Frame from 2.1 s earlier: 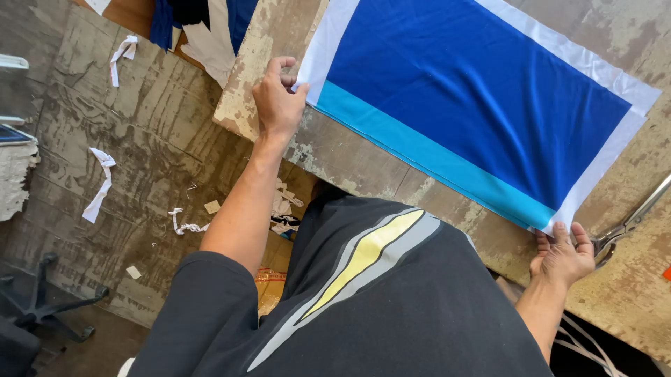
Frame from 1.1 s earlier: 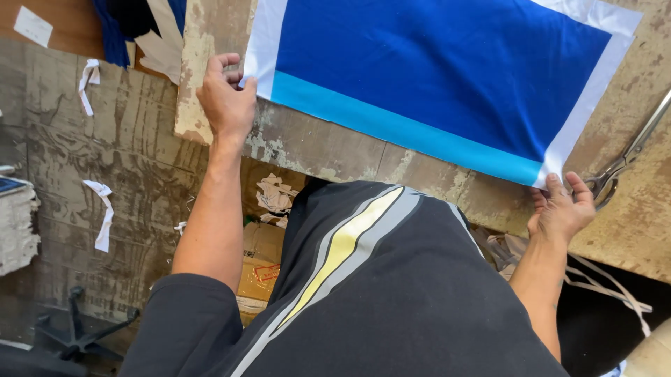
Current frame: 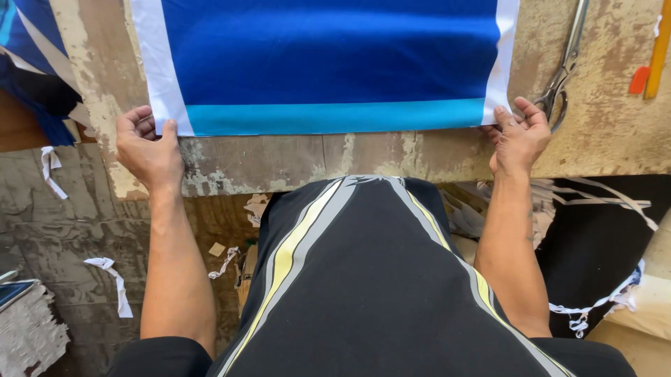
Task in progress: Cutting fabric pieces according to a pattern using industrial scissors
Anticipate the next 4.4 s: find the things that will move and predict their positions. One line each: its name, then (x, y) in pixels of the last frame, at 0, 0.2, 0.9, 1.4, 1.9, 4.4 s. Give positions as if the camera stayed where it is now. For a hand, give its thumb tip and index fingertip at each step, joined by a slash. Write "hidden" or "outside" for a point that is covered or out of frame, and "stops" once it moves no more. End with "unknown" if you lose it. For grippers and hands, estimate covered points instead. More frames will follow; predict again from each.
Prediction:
left hand: (170, 119)/(149, 111) (171, 118)/(150, 110) (206, 102)/(184, 77) (242, 102)/(218, 64) (223, 44)/outside unknown
right hand: (499, 106)/(517, 100) (496, 107)/(514, 102) (478, 74)/(496, 68) outside (407, 13)/outside outside

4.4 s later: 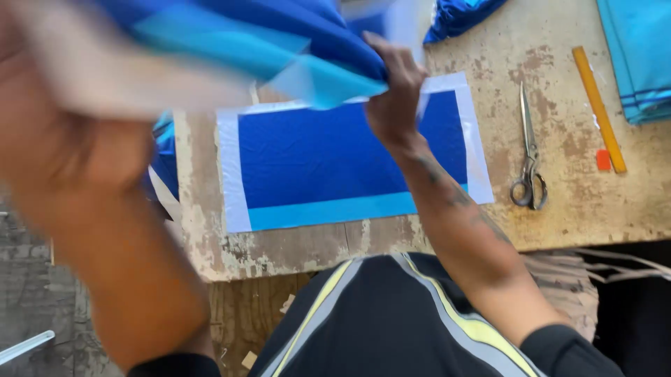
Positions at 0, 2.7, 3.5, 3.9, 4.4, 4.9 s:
blue fabric panel with white border: (241, 47) (351, 99) (356, 147) (354, 149) (365, 149) (356, 156)
right hand: (376, 65)/(371, 37) (563, 116)/(548, 111) (510, 160)/(520, 158) (513, 167)/(525, 165) (512, 181)/(523, 177) (512, 183)/(524, 182)

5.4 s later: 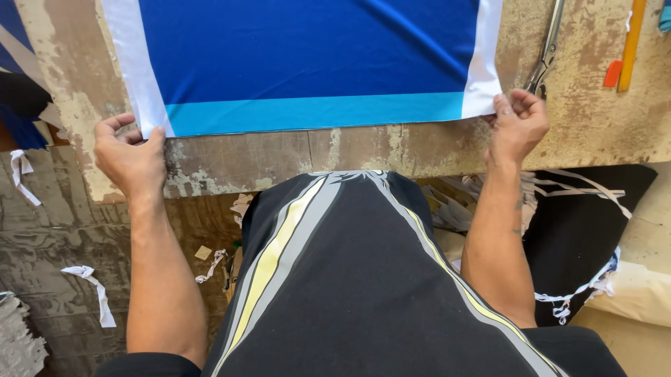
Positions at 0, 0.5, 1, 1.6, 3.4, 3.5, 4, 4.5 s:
blue fabric panel with white border: (309, 44) (315, 48) (320, 47) (317, 50) (314, 17) stops
left hand: (159, 132)/(130, 121) (158, 134)/(133, 123) (159, 133)/(133, 121) (159, 135)/(136, 123) (211, 35)/outside (203, 14)/outside (166, 44)/(123, 17) outside
right hand: (501, 97)/(514, 92) (497, 95)/(513, 94) (505, 87)/(520, 84) (495, 99)/(506, 100) outside outside outside outside

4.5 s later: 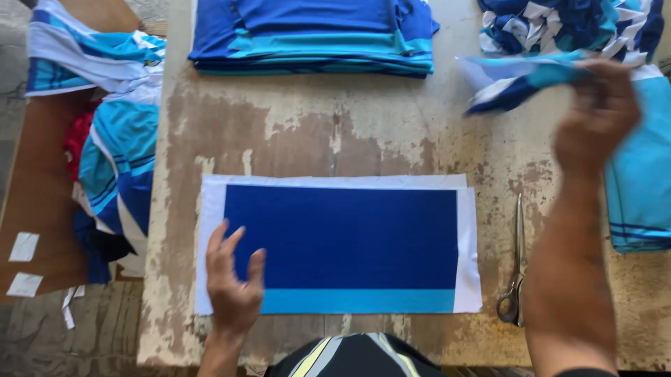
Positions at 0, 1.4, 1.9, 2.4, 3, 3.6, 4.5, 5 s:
blue fabric panel with white border: (524, 80) outside outside (360, 196) (343, 220) (343, 251) stops
left hand: (259, 253)/(242, 230) (231, 358)/(235, 345) (209, 359)/(203, 338) (125, 224)/(132, 217) (208, 262)/(199, 250) (206, 298)/(180, 285) (206, 301)/(188, 289) (205, 302)/(188, 292)
right hand: (586, 78)/(577, 66) outside unknown

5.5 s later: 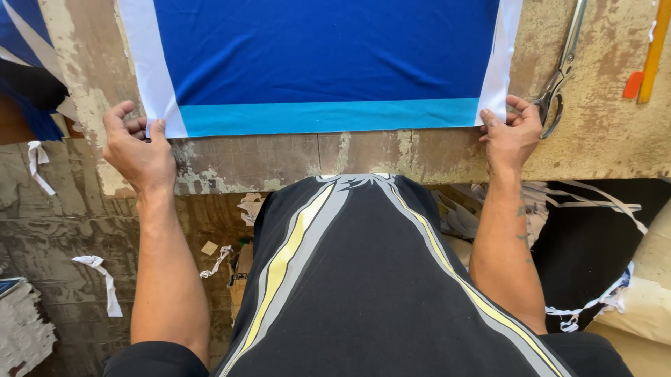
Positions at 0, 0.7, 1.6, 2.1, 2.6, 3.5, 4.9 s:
blue fabric panel with white border: (327, 47) (323, 38) (321, 32) (332, 30) stops
blue cut sleeve piece: hidden hidden hidden hidden outside outside (340, 18)
left hand: (159, 119)/(132, 103) (242, 84)/(201, 23) (244, 84)/(203, 25) (235, 80)/(202, 23) outside outside (236, 93)/(240, 88)
right hand: (484, 109)/(506, 100) outside outside (414, 43)/outside outside outside (437, 73)/(449, 65)

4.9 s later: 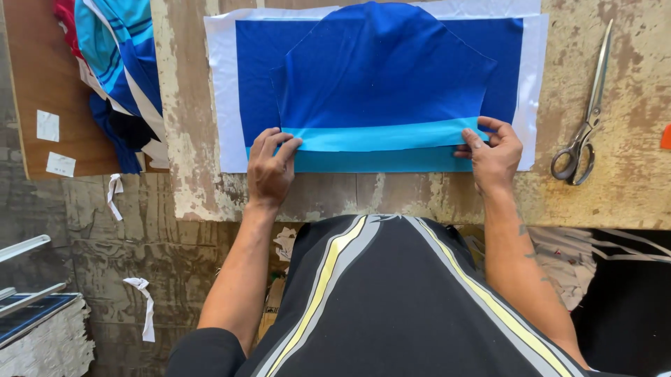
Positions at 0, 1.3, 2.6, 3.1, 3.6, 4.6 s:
blue cut sleeve piece: (383, 84) (383, 99) (366, 111) (381, 108) (374, 113) (374, 113)
large metal scissors: (587, 124) (587, 124) (587, 124) (587, 124) (587, 124) (564, 199)
left hand: (293, 142)/(298, 139) (258, 104)/(258, 97) (286, 166)/(277, 166) (288, 159)/(268, 133) (291, 159)/(273, 133) (450, 195)/(445, 169)
right hand: (468, 127)/(479, 121) (482, 119)/(495, 110) (503, 144)/(514, 136) (462, 161)/(507, 133) (460, 164)/(508, 134) (565, 177)/(565, 182)

